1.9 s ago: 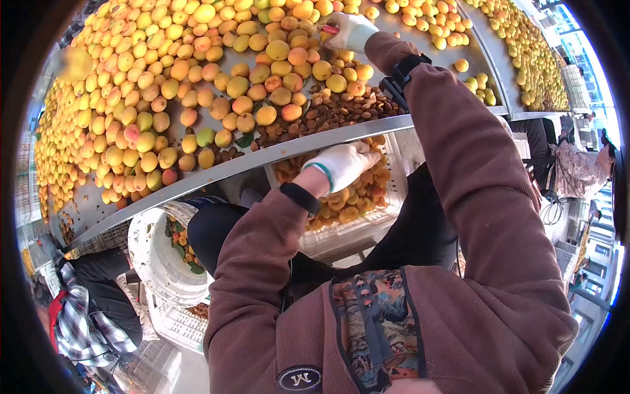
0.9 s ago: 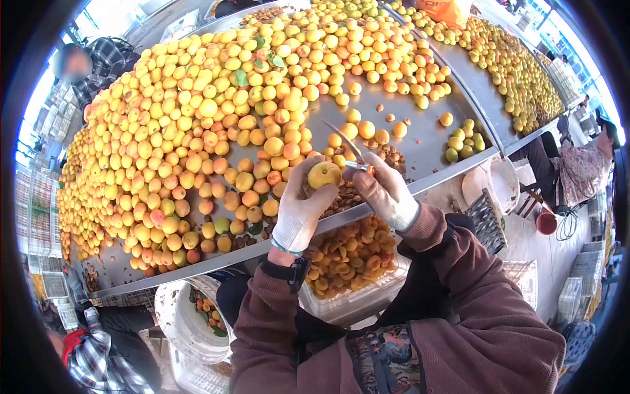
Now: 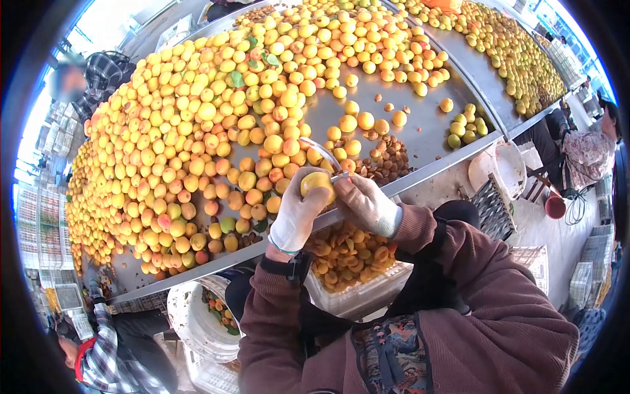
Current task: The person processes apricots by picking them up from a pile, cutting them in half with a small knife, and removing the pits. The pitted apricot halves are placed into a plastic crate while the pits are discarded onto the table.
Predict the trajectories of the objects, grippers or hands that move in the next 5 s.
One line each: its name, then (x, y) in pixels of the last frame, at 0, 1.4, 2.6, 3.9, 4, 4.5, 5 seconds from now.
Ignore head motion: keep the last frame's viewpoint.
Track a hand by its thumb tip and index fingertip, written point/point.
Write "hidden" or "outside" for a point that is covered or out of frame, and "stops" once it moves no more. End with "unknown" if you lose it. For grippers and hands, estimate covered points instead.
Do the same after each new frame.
small curved knife with red handle: (333, 164) (324, 211) (317, 170) (325, 161) (336, 141) (348, 142) (349, 141)
yellow apricot with green patch: (316, 186) (311, 198) (305, 166) (293, 172) (320, 180) (334, 189) (337, 190)
left hand: (326, 189)/(323, 173) (309, 208)/(313, 175) (308, 173)/(304, 157) (272, 171)/(306, 160) (296, 171)/(321, 163) (323, 181)/(327, 167) (323, 176)/(333, 171)
right hand: (342, 181)/(330, 194) (330, 222)/(336, 215) (324, 191)/(330, 189) (328, 182)/(337, 175) (335, 166)/(337, 159) (343, 159)/(335, 163) (345, 159)/(337, 163)

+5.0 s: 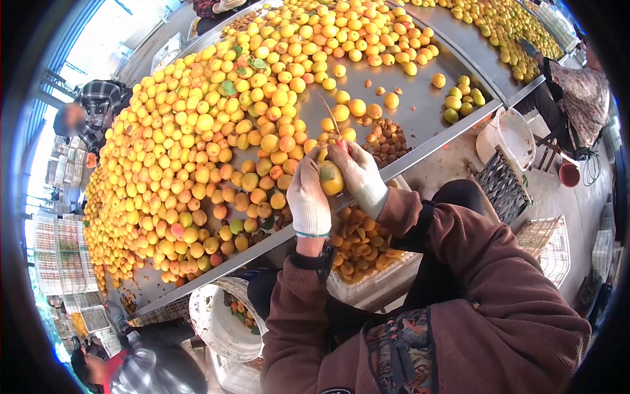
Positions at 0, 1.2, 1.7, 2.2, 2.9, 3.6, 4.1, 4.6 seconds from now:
small curved knife with red handle: (336, 128) (320, 140) (324, 133) (353, 104) (328, 133) (396, 91) (392, 94) (379, 113)
yellow apricot with green patch: (331, 178) hidden hidden (330, 167) (330, 175) (341, 177) (354, 183) (340, 174)
left hand: (314, 166)/(325, 160) (310, 157)/(325, 152) (313, 161)/(326, 162) (311, 162)/(325, 167) (310, 161)/(334, 150) (320, 166)/(336, 156) (360, 179)/(355, 158) (332, 162)/(339, 156)
right hand: (334, 146)/(328, 152) (321, 157)/(335, 157) (327, 152)/(334, 154) (344, 124)/(340, 124) (327, 152)/(332, 153) (373, 92)/(374, 130) (369, 96)/(372, 131) (331, 137)/(335, 138)

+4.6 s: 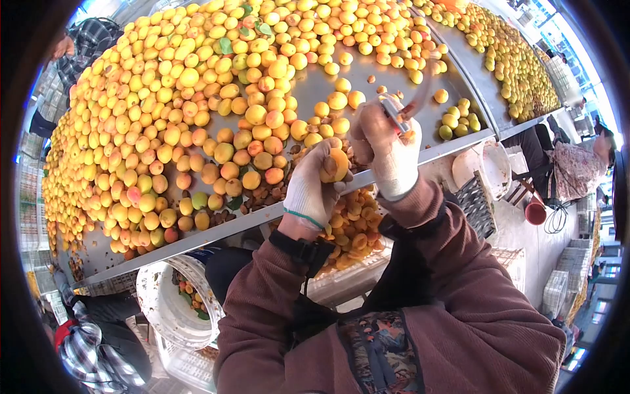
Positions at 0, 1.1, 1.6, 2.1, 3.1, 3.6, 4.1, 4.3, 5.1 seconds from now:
small curved knife with red handle: (406, 111) (373, 108) (338, 148) (341, 134) (311, 147) (314, 148) (308, 159) (308, 154) (301, 151)
small yellow apricot: hidden hidden hidden (318, 158) (295, 146) (297, 145) (296, 146) (297, 147) (282, 136)
left hand: (330, 150)/(336, 145) (359, 220)/(356, 201) (314, 152)/(327, 144) (305, 153)/(317, 136) (271, 141)/(299, 129) (289, 141)/(299, 127) (273, 140)/(309, 133) (275, 139)/(299, 137) (285, 138)/(277, 111)
right hand: (346, 122)/(349, 124) (372, 116)/(374, 98) (325, 161)/(335, 156) (329, 158)/(323, 152) (316, 166)/(313, 172) (311, 167)/(306, 168) (304, 172)/(306, 151) (306, 172)/(303, 155) (302, 172)/(295, 168)

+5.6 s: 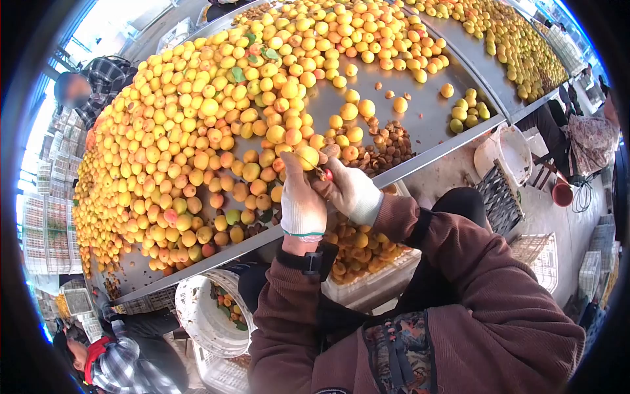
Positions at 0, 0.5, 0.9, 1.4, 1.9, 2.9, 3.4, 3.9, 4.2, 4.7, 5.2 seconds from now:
small curved knife with red handle: (318, 170) (317, 165) (312, 170) (330, 135) (343, 131) (391, 120) (380, 123) (400, 90) (355, 120) (339, 131) (354, 118)
small yellow apricot: (306, 158) (305, 155) (302, 161) (318, 170) (332, 178) hidden hidden (339, 191) (306, 158) (298, 167) hidden
orange apricot: (349, 153) (349, 153) (349, 153) hidden hidden hidden hidden hidden hidden hidden (344, 139)
left hand: (282, 155)/(316, 151) (295, 153)/(314, 148) (312, 163)/(311, 158) (324, 161)/(332, 158) (316, 167)/(331, 167) (341, 172)/(358, 170) (348, 167)/(363, 168) (329, 151)/(344, 156) (314, 150)/(312, 144) (313, 163)/(309, 161) (354, 189)/(349, 175)
right hand: (320, 181)/(319, 163) (317, 181)/(316, 162) (320, 186)/(330, 170) (331, 154)/(342, 154) (335, 160)/(338, 157) (363, 117)/(364, 136) (342, 136)/(348, 141) (376, 92)/(385, 117) (348, 127)/(358, 128) (342, 150)/(356, 139) (343, 140)/(352, 143)

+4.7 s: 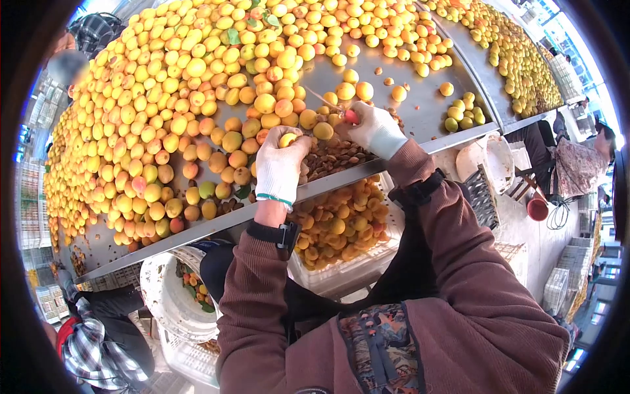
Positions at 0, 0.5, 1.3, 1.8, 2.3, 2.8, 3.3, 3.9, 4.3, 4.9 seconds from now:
small curved knife with red handle: (336, 108) (359, 97) (329, 135) (326, 142) (307, 143) (312, 133) (309, 136) (307, 147) (311, 145) (320, 117)
orange apricot: hidden (344, 117) (308, 134) (308, 134) (294, 126) (296, 121) (291, 116) (293, 132) (285, 136) (309, 144)
left hand: (306, 139)/(301, 136) (349, 172)/(343, 157) (291, 129)/(306, 112) (294, 129)/(307, 113) (280, 120)/(306, 112) (280, 121)/(291, 113) (283, 110)/(301, 106) (311, 137)/(302, 117) (263, 126)/(295, 126) (310, 135)/(321, 132)
right hand: (337, 129)/(352, 120) (344, 118)/(351, 123) (338, 156)/(327, 154) (326, 164)/(315, 163) (309, 159)/(302, 147) (311, 152)/(302, 155) (309, 154)/(305, 141) (302, 161)/(313, 141) (307, 156)/(318, 140) (319, 139)/(333, 140)

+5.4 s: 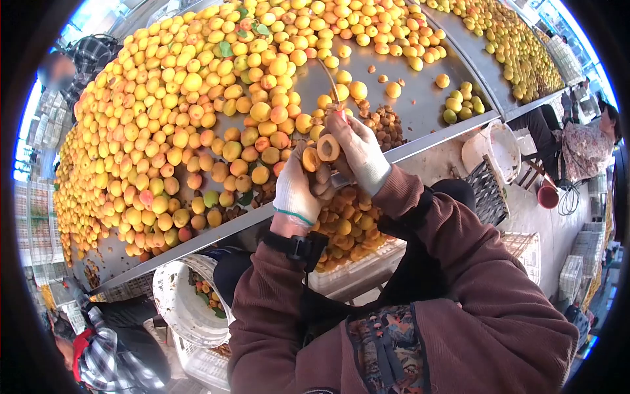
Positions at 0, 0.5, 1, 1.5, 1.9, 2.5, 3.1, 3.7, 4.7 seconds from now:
small curved knife with red handle: (338, 102) (326, 112) (343, 91) (371, 79) (397, 91) (390, 84) (368, 80) (306, 127) (319, 137)
orange apricot: (321, 153) (323, 151) (326, 146) (312, 148) (348, 159) (342, 159) (289, 135) (341, 184) hidden
yellow apricot: (318, 133) (318, 133) (318, 133) (318, 133) (318, 133) (318, 133) (318, 133) (314, 136) (296, 137)
left hand: (299, 143)/(318, 154) (307, 139)/(327, 138) (305, 135)/(329, 129) (292, 131)/(316, 138) (354, 152)/(348, 142) (333, 140)/(349, 140) (305, 125)/(299, 124) (348, 190)/(346, 178) (290, 141)/(294, 122)
right hand: (331, 120)/(325, 126) (322, 134)/(325, 133) (330, 113)/(328, 114) (346, 90)/(345, 103) (355, 93)/(360, 107) (365, 84)/(369, 109) (347, 87)/(346, 104) (319, 141)/(325, 126) (323, 157)/(314, 144)

